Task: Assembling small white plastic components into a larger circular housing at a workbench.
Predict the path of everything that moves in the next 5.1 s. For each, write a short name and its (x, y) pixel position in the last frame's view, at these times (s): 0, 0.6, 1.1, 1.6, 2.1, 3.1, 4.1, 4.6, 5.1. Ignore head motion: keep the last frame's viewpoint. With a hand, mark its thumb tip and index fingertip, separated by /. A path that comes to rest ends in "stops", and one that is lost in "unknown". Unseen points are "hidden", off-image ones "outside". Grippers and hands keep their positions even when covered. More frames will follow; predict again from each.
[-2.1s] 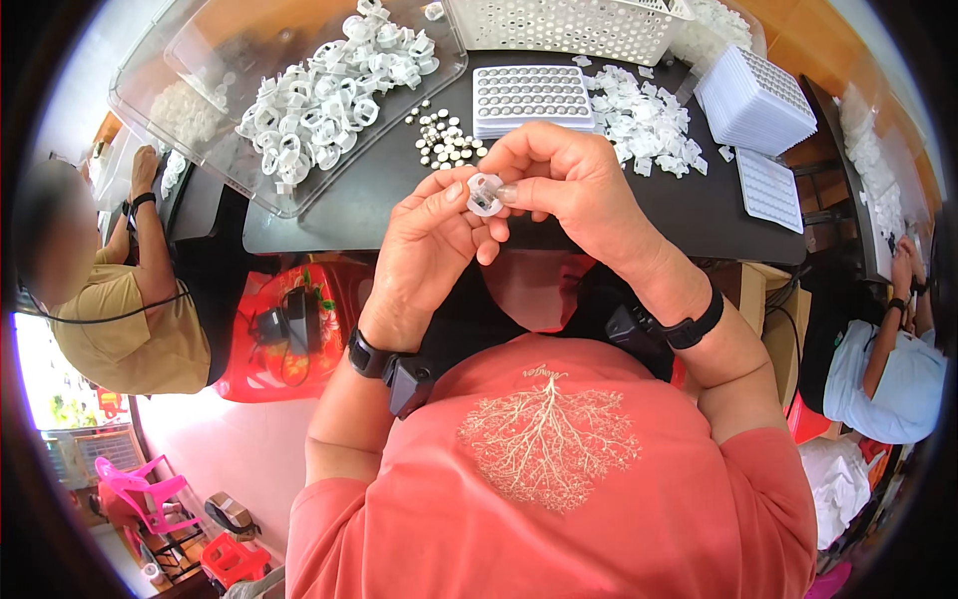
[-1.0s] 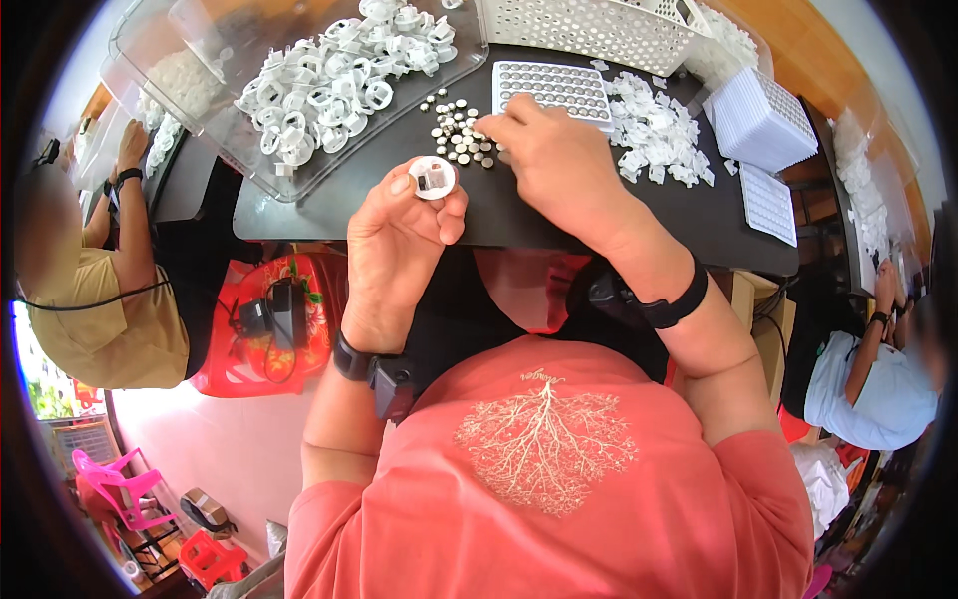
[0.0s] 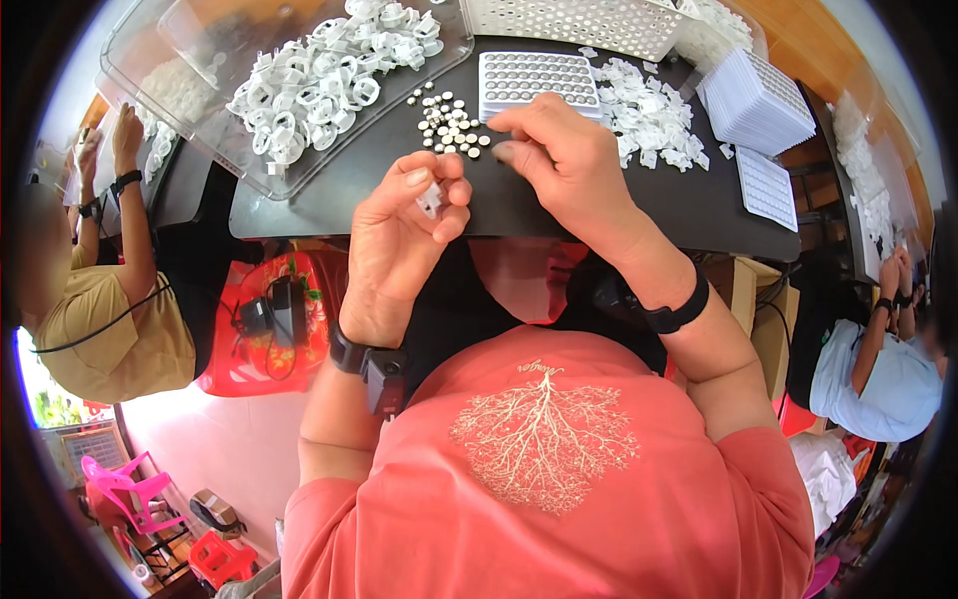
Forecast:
round white plastic housing: (430, 199) (478, 191) (496, 179) (495, 186) (484, 183) (454, 162) (447, 148) (462, 150) (482, 126)
silver button cell battery: (485, 123) (484, 190) hidden hidden hidden hidden hidden hidden hidden
left hand: (414, 174)/(433, 159) (440, 150)/(475, 142) (484, 185)/(490, 152) (473, 194)/(485, 165) (467, 195)/(473, 166) (425, 165)/(451, 145) (420, 153)/(442, 136) (435, 151)/(458, 138) (456, 129)/(473, 116)
right hand: (507, 158)/(504, 139) (484, 194)/(498, 180) (511, 178)/(519, 183) (506, 179)/(518, 186) (506, 177)/(515, 192) (529, 146)/(523, 136) (520, 147)/(511, 146) (547, 239)/(552, 227) (471, 221)/(470, 213)

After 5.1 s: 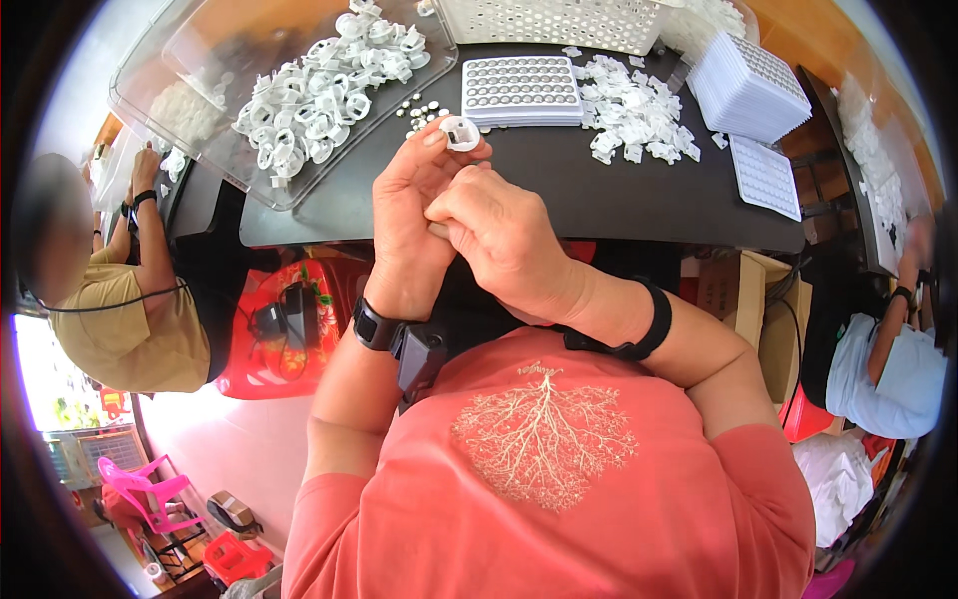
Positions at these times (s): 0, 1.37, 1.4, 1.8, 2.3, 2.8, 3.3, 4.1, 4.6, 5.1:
round white plastic housing: (460, 133) (469, 185) (469, 185) (465, 193) (456, 193) (454, 193) (410, 167) (439, 163) (455, 141) (464, 146)
silver button cell battery: (431, 226) (473, 185) (473, 185) hidden hidden hidden hidden hidden hidden hidden
left hand: (434, 138)/(452, 125) (453, 185)/(466, 163) (452, 186)/(465, 164) (447, 193)/(462, 175) (435, 190)/(455, 176) (430, 189)/(450, 173) (381, 168)/(409, 150) (410, 161)/(438, 146) (426, 142)/(450, 128) (437, 140)/(459, 136)
right hand: (452, 224)/(447, 217) (486, 182)/(492, 182) (483, 184)/(491, 183) (473, 190)/(480, 180) (471, 189)/(466, 178) (465, 185)/(466, 174) (487, 170)/(481, 164) (505, 243)/(505, 231) (438, 253)/(447, 246) (456, 277)/(463, 269)

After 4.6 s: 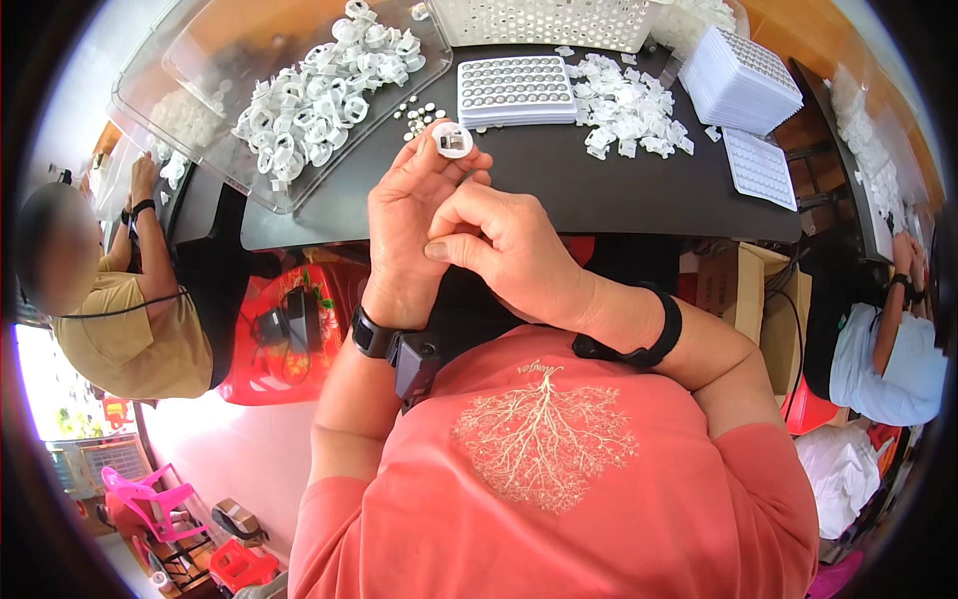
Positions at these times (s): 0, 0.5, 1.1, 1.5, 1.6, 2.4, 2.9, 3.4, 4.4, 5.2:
round white plastic housing: (452, 141) (461, 145) (482, 151) (489, 163) (489, 163) (489, 172) (491, 180) stops
silver button cell battery: (430, 243) (437, 247) (446, 253) (496, 159) (495, 160) (489, 170) hidden hidden hidden hidden
small white plastic cover: hidden hidden hidden hidden hidden hidden hidden (627, 151) (642, 177) (628, 182)
left hand: (424, 141)/(447, 128) (435, 140)/(456, 136) (456, 144)/(475, 138) (461, 156)/(481, 145) (462, 157)/(483, 145) (468, 164)/(487, 156) (464, 172)/(485, 162) (460, 167)/(483, 155) (460, 179)/(482, 163) (462, 175)/(484, 161)
right hand: (438, 249)/(447, 242) (456, 272)/(463, 264) (467, 258)/(466, 246) (509, 164)/(514, 156) (508, 162)/(513, 157) (498, 167)/(505, 169) (546, 170)/(547, 159) (654, 177)/(647, 173) (654, 183)/(657, 175) (630, 179)/(636, 174)

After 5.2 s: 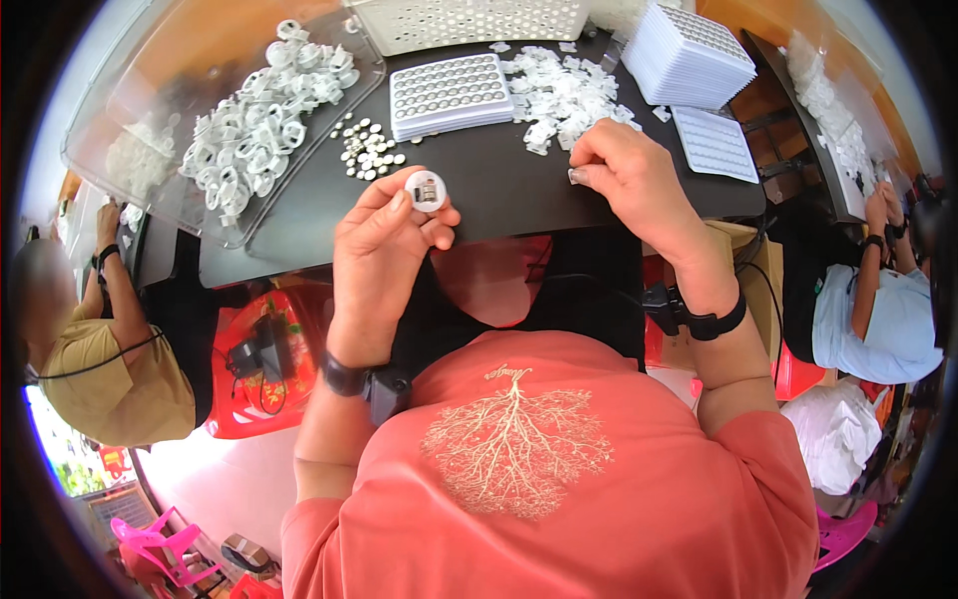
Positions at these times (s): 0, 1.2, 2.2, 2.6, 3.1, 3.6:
round white plastic housing: hidden hidden hidden (301, 129) (324, 179) (400, 203)
small white plastic cover: (575, 175) (426, 193) hidden hidden hidden hidden
left hand: (398, 191)/(422, 172) (397, 194)/(424, 172) (315, 195)/(335, 169) (300, 205)/(309, 180) (303, 191)/(331, 161) (381, 210)/(405, 187)
right hand: (577, 172)/(583, 167) (426, 188)/(438, 192) outside (313, 140)/(300, 126) (358, 201)/(330, 176) (442, 250)/(401, 203)

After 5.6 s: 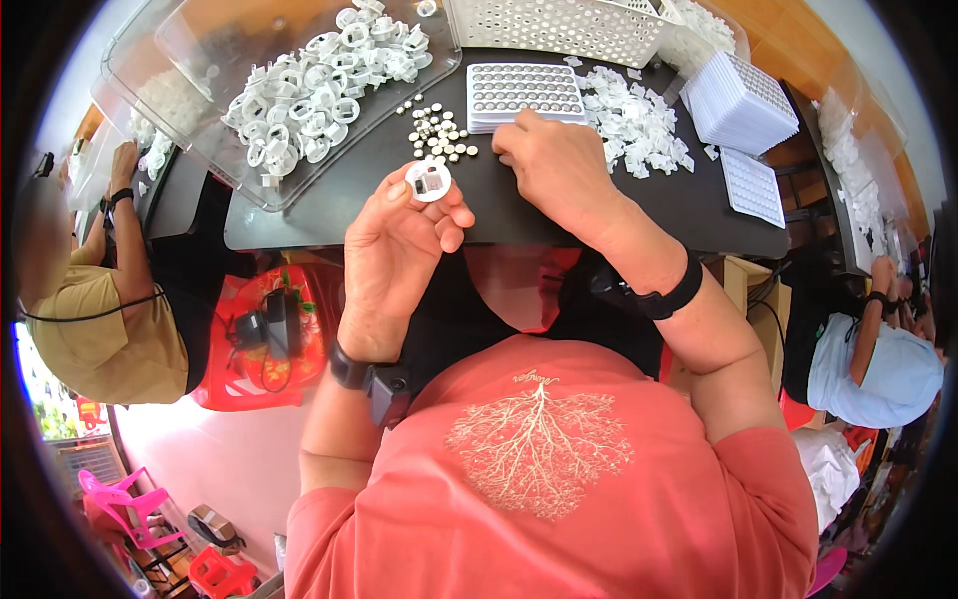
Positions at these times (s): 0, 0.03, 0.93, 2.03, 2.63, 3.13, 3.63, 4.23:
round white plastic housing: (428, 181) (431, 180) (442, 167) (460, 129) (481, 181) (480, 188) (460, 191) (420, 175)
silver button cell battery: hidden hidden hidden (462, 234) (483, 185) (481, 191) hidden hidden
left hand: (395, 178)/(431, 173) (397, 178)/(433, 173) (413, 167)/(443, 156) (429, 132)/(465, 131) (458, 175)/(481, 161) (460, 182)/(483, 167) (432, 185)/(450, 169) (391, 177)/(416, 159)
right hand: (512, 153)/(507, 151) (518, 157)/(511, 153) (530, 146)/(533, 139) (473, 239)/(467, 225) (510, 184)/(498, 178) (493, 189)/(490, 191) (482, 182)/(484, 182) (503, 163)/(496, 162)

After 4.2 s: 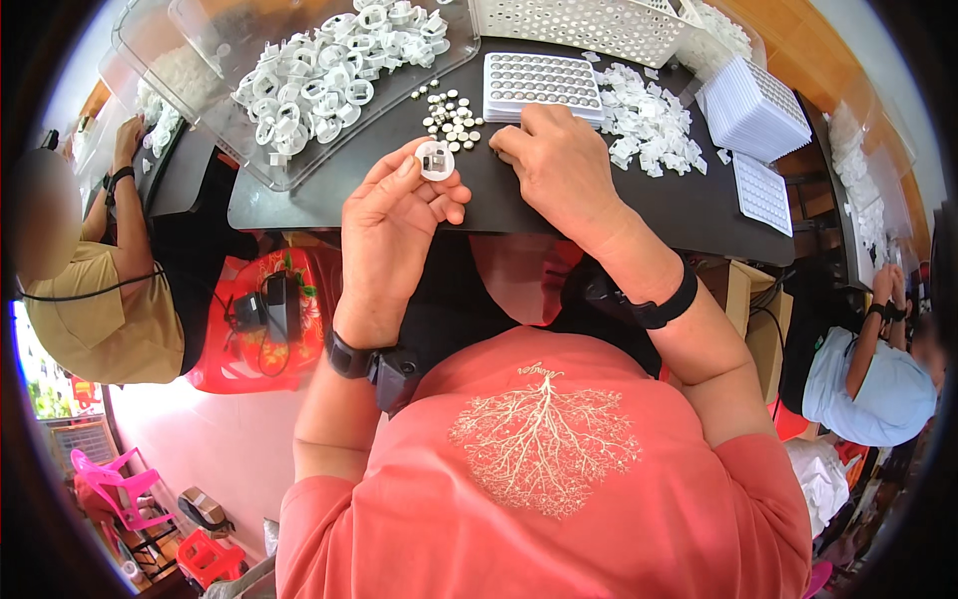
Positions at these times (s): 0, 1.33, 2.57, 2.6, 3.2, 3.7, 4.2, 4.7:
round white plastic housing: (434, 160) (488, 141) (504, 162) (504, 160) (512, 171) (505, 168) stops
silver button cell battery: hidden (464, 235) (510, 164) (510, 161) hidden hidden hidden hidden
small white plastic cover: hidden hidden hidden hidden hidden (636, 177) (627, 179) (614, 208)
left hand: (405, 160)/(431, 144) (458, 135)/(482, 135) (486, 154)/(506, 146) (487, 155)/(506, 147) (494, 166)/(508, 155) (482, 162)/(504, 151) stops
right hand: (518, 153)/(511, 152) (483, 235)/(476, 227) (522, 161)/(525, 160) (521, 160)/(524, 159) (535, 171)/(535, 168) (666, 193)/(664, 191) (638, 191)/(644, 188) (620, 236)/(633, 223)

